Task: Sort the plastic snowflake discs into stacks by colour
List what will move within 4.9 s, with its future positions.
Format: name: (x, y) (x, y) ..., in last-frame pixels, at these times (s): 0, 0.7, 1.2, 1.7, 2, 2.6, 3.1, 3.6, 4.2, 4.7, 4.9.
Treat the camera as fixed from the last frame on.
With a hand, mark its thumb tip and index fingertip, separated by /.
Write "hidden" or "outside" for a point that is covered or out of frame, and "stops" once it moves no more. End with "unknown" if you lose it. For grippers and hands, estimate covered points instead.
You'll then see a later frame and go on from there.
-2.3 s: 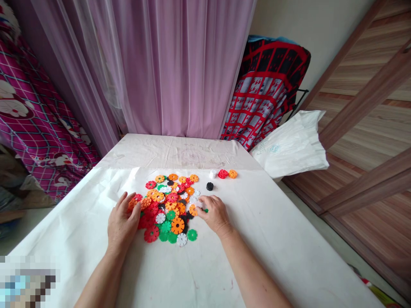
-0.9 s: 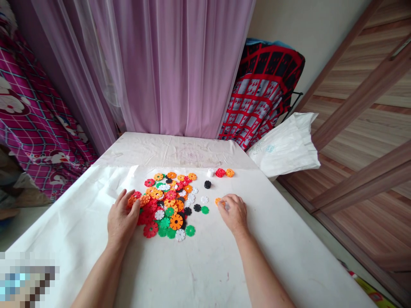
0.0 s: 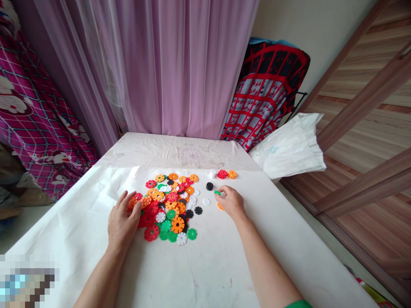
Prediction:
green snowflake disc: (218, 192) (198, 185) stops
white snowflake disc: (206, 202) (206, 202) (206, 202) (206, 202) (206, 202) (207, 207) (205, 232) stops
black snowflake disc: (198, 210) (198, 210) (198, 210) (198, 210) (198, 210) (198, 210) (198, 210) (201, 204) (210, 185) stops
right hand: (217, 194)/(218, 195) (200, 185)/(199, 187) (196, 198)/(195, 201) (196, 198)/(193, 194) (209, 196)/(206, 190) (208, 209)/(205, 205) (204, 224)/(202, 219) (202, 207)/(200, 202) (212, 185)/(211, 180) (195, 206)/(192, 201) (191, 206)/(189, 201)

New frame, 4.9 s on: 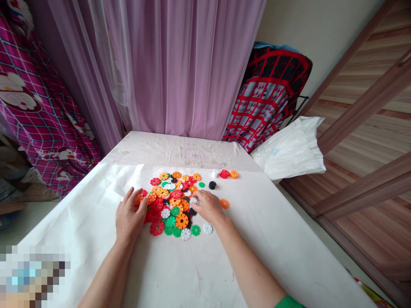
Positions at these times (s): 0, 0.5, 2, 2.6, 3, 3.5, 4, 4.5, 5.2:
white snowflake disc: (194, 200) (214, 217) (208, 227) stops
green snowflake disc: (196, 230) (196, 230) (196, 230) (199, 224) (203, 183) stops
orange snowflake disc: (197, 177) (197, 177) (197, 177) (197, 177) (197, 177) (197, 177) (196, 177) (214, 184) (224, 202)
right hand: (194, 203)/(192, 199) (213, 222)/(210, 216) (212, 230)/(206, 227) (200, 225)/(196, 221) (205, 185)/(202, 182) (202, 181)/(199, 176) (198, 182)/(192, 176) (216, 189)/(210, 184) (227, 206)/(219, 198)

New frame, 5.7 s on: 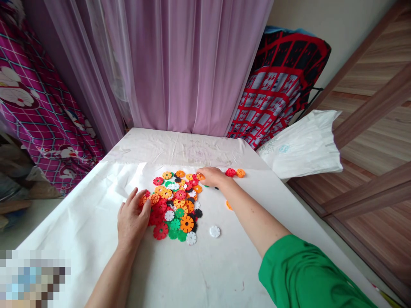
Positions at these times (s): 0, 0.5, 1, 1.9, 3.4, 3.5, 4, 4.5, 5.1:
orange snowflake disc: (200, 176) (203, 176) (207, 174) (233, 204) (233, 204) (233, 204) (233, 204) hidden hidden
orange snowflake disc: hidden hidden hidden hidden (204, 207) (203, 208) (204, 205) (231, 203) (236, 204)
left hand: (147, 198)/(147, 193) (147, 198)/(148, 192) (147, 199)/(148, 193) (173, 189)/(162, 180) (177, 222)/(166, 201) (167, 215)/(154, 199) (175, 212)/(166, 197) (147, 203)/(145, 195) (149, 204)/(147, 196)
right hand: (202, 182)/(196, 176) (205, 182)/(201, 176) (208, 181)/(206, 174) (225, 214)/(217, 214) (199, 211)/(198, 203) (199, 211)/(198, 202) (204, 206)/(200, 199) (232, 198)/(229, 195) (210, 209)/(207, 209)

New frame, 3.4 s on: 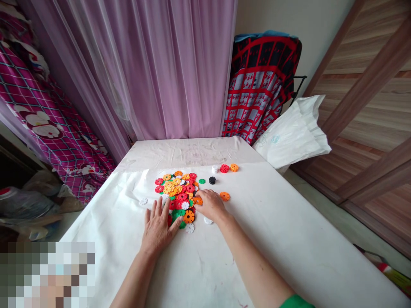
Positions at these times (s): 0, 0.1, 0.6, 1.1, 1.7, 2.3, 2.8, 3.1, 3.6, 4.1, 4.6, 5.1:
orange snowflake disc: (198, 200) (198, 202) (199, 199) (225, 195) (226, 195) (226, 195) (226, 195) hidden hidden hidden hidden hidden
orange snowflake disc: (189, 216) (189, 216) (189, 216) (189, 216) (189, 216) (184, 219) (229, 189) (225, 194) stops
red snowflake disc: hidden hidden hidden (191, 188) (191, 188) (191, 188) (191, 188) (191, 188) (191, 188) (191, 189) (202, 189) (204, 193)
left hand: (177, 215)/(168, 199) (168, 210)/(157, 198) (176, 208)/(168, 196) (150, 201)/(149, 196) (152, 202)/(151, 196) (153, 203)/(152, 196) stops
right hand: (196, 205)/(196, 198) (196, 205)/(196, 198) (200, 200)/(197, 195) (227, 191)/(224, 189) (203, 201)/(201, 202) (186, 218)/(186, 214) (229, 192)/(230, 188) (224, 199)/(224, 192) (222, 199)/(223, 193) (192, 194)/(191, 187) (201, 192)/(202, 188) (201, 196)/(203, 194)

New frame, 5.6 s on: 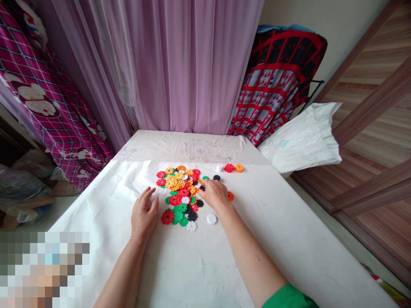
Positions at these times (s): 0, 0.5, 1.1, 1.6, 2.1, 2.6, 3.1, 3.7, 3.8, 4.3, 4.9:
black snowflake disc: (202, 187) (217, 177) stops
orange snowflake disc: hidden hidden hidden (196, 182) (218, 179) (230, 194) stops
left hand: (155, 197)/(155, 189) (155, 197)/(155, 189) (155, 197)/(156, 189) (155, 197)/(156, 189) (155, 197)/(156, 189) (155, 197)/(155, 189) (155, 196)/(156, 189) (156, 197)/(157, 190) (158, 199)/(159, 191) (161, 219)/(157, 208) (162, 227)/(162, 215)
right hand: (202, 189)/(203, 186) (219, 178)/(217, 174) (196, 188)/(196, 182) (199, 187)/(193, 179) (223, 182)/(221, 177) (235, 194)/(233, 191) (231, 193)/(231, 190) (225, 198)/(226, 188) (226, 196)/(229, 188) (239, 199)/(236, 194) (240, 228)/(231, 223)

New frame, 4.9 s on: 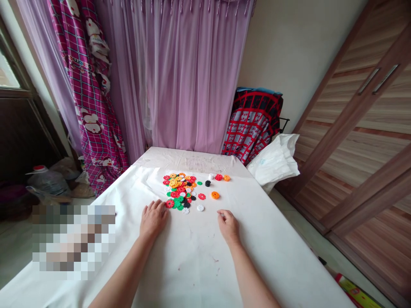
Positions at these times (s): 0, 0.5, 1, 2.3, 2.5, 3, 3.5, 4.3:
white snowflake disc: (186, 210) (186, 210) hidden (186, 220) (201, 217) (213, 210) (202, 207) (202, 208)
right hand: (221, 215)/(216, 213) (217, 218)/(212, 216) (182, 217)/(180, 210) (187, 222)/(184, 213) (199, 217)/(200, 210) (209, 212)/(212, 207) (203, 210)/(202, 202) (198, 204)/(197, 199)

